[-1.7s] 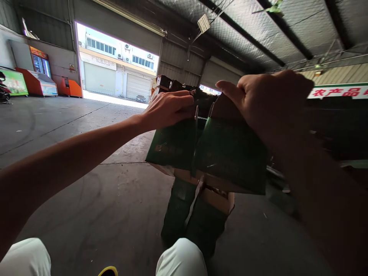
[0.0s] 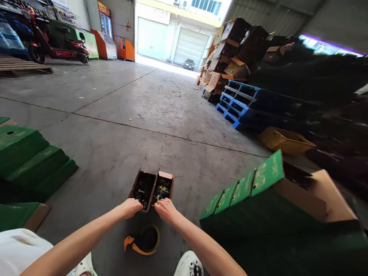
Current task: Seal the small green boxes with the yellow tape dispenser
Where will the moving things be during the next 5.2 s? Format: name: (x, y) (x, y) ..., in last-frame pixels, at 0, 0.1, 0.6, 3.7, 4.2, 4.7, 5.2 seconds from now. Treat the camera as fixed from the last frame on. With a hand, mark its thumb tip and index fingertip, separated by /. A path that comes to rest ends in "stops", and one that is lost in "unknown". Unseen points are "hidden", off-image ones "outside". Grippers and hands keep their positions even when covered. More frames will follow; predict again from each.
small green cardboard box: (143, 189) (143, 191) (142, 192) (140, 202) stops
small green cardboard box: (163, 189) (163, 191) (161, 195) (197, 211) stops
left hand: (137, 211)/(139, 213) (138, 214)/(140, 214) (142, 215)/(142, 213) (125, 191)/(125, 193) (126, 200)/(121, 196) (126, 200)/(124, 190) (126, 202)/(126, 190)
right hand: (157, 208)/(157, 209) (158, 210)/(157, 211) (161, 206)/(166, 203) (149, 204)/(150, 208) (151, 200)/(158, 193) (154, 190)/(153, 188) (149, 204)/(147, 209)

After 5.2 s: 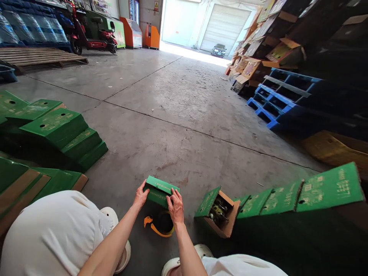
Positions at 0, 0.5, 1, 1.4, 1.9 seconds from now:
left hand: (147, 188)/(147, 178) (149, 189)/(152, 180) (156, 196)/(160, 186) (155, 202)/(161, 186) (157, 206)/(165, 184)
right hand: (169, 195)/(167, 199) (169, 196)/(167, 191) (156, 202)/(166, 188) (162, 205)/(172, 185) (161, 209)/(167, 185)

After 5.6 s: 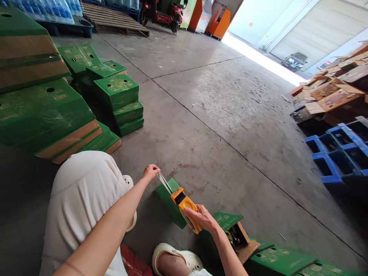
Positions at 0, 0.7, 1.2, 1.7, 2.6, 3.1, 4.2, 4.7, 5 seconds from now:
small green cardboard box: (168, 199) (168, 199) (168, 199) (171, 200) (177, 207) (177, 206) (166, 191) stops
yellow tape dispenser: (187, 209) (185, 207) (185, 206) (185, 206) (195, 220) (201, 231) (195, 218) (214, 240) (210, 237)
left hand: (160, 171)/(160, 172) (155, 170)/(156, 172) (162, 182)/(162, 183) (167, 180)/(165, 175) (169, 210)/(181, 193) (164, 210)/(182, 195) (161, 206)/(180, 193) (160, 204)/(178, 190) (160, 205)/(178, 191)
right hand: (185, 209)/(191, 217) (181, 205)/(190, 214) (180, 203)/(189, 213) (178, 203)/(188, 212) (187, 217)/(196, 226) (192, 228)/(200, 238) (185, 216)/(193, 225) (201, 236)/(213, 246) (197, 232)/(206, 245)

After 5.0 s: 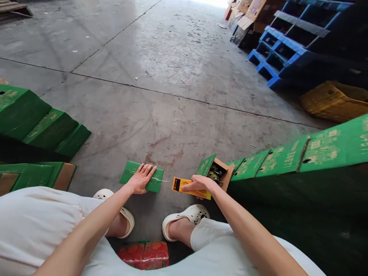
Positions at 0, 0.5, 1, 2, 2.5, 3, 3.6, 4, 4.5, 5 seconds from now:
small green cardboard box: (142, 177) (141, 178) (140, 179) (146, 174) (151, 173) stops
yellow tape dispenser: (190, 188) (173, 185) (172, 188) (176, 184) (165, 180) (164, 180) (179, 186) (177, 189) stops
left hand: (146, 190)/(156, 168) (145, 190)/(155, 169) (148, 192)/(153, 169) (132, 166)/(137, 175) (148, 152)/(151, 163) (154, 166)/(153, 167) (142, 154)/(141, 156) (143, 155)/(143, 158) (141, 153)/(141, 156) (142, 156)/(142, 159)
right hand: (182, 190)/(193, 194) (166, 188)/(171, 187) (167, 189)/(172, 185) (173, 177)/(176, 183) (164, 173)/(166, 183) (162, 177)/(166, 184) (175, 184)/(180, 190) (172, 188)/(179, 194) stops

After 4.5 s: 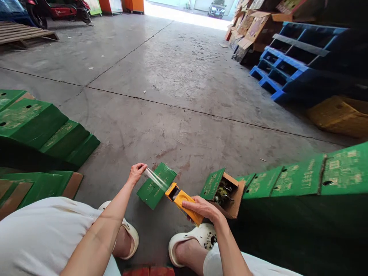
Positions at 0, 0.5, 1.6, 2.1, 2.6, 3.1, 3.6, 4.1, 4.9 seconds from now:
small green cardboard box: (156, 186) (156, 186) (157, 186) (151, 177) (149, 178) (148, 176) (149, 175) (144, 170) (161, 199)
yellow tape dispenser: (185, 204) (184, 205) (181, 203) (166, 190) (182, 206) (177, 204) (170, 197) (163, 191) (182, 200)
left hand: (147, 165)/(147, 168) (148, 168)/(147, 171) (158, 175)/(154, 167) (153, 190)/(148, 169) (150, 187)/(147, 166) (147, 184)/(144, 163) (145, 177)/(141, 160) (142, 188)/(144, 172) (157, 198)/(153, 189)
right hand: (181, 202)/(186, 209) (179, 204)/(185, 209) (175, 202)/(182, 209) (163, 188)/(168, 196) (178, 206)/(184, 214) (171, 201)/(178, 210) (165, 195)/(169, 203) (159, 190)/(163, 196) (172, 193)/(181, 198)

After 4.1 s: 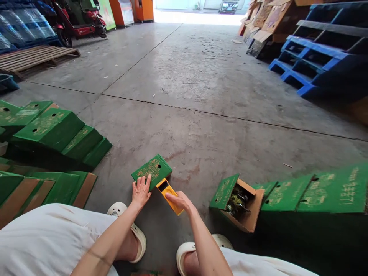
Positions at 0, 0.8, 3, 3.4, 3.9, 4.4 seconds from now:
small green cardboard box: (152, 173) (168, 206) (164, 188) (166, 193) (155, 182) (155, 179)
yellow tape dispenser: (170, 196) (189, 208) hidden (186, 228) (195, 214) (191, 208)
left hand: (149, 192)/(151, 176) (164, 203)/(160, 193) (169, 198)/(164, 171) (170, 205)/(168, 177) (158, 180)/(152, 168) (165, 188)/(154, 171)
right hand: (166, 195)/(170, 201) (179, 200)/(189, 205) unknown

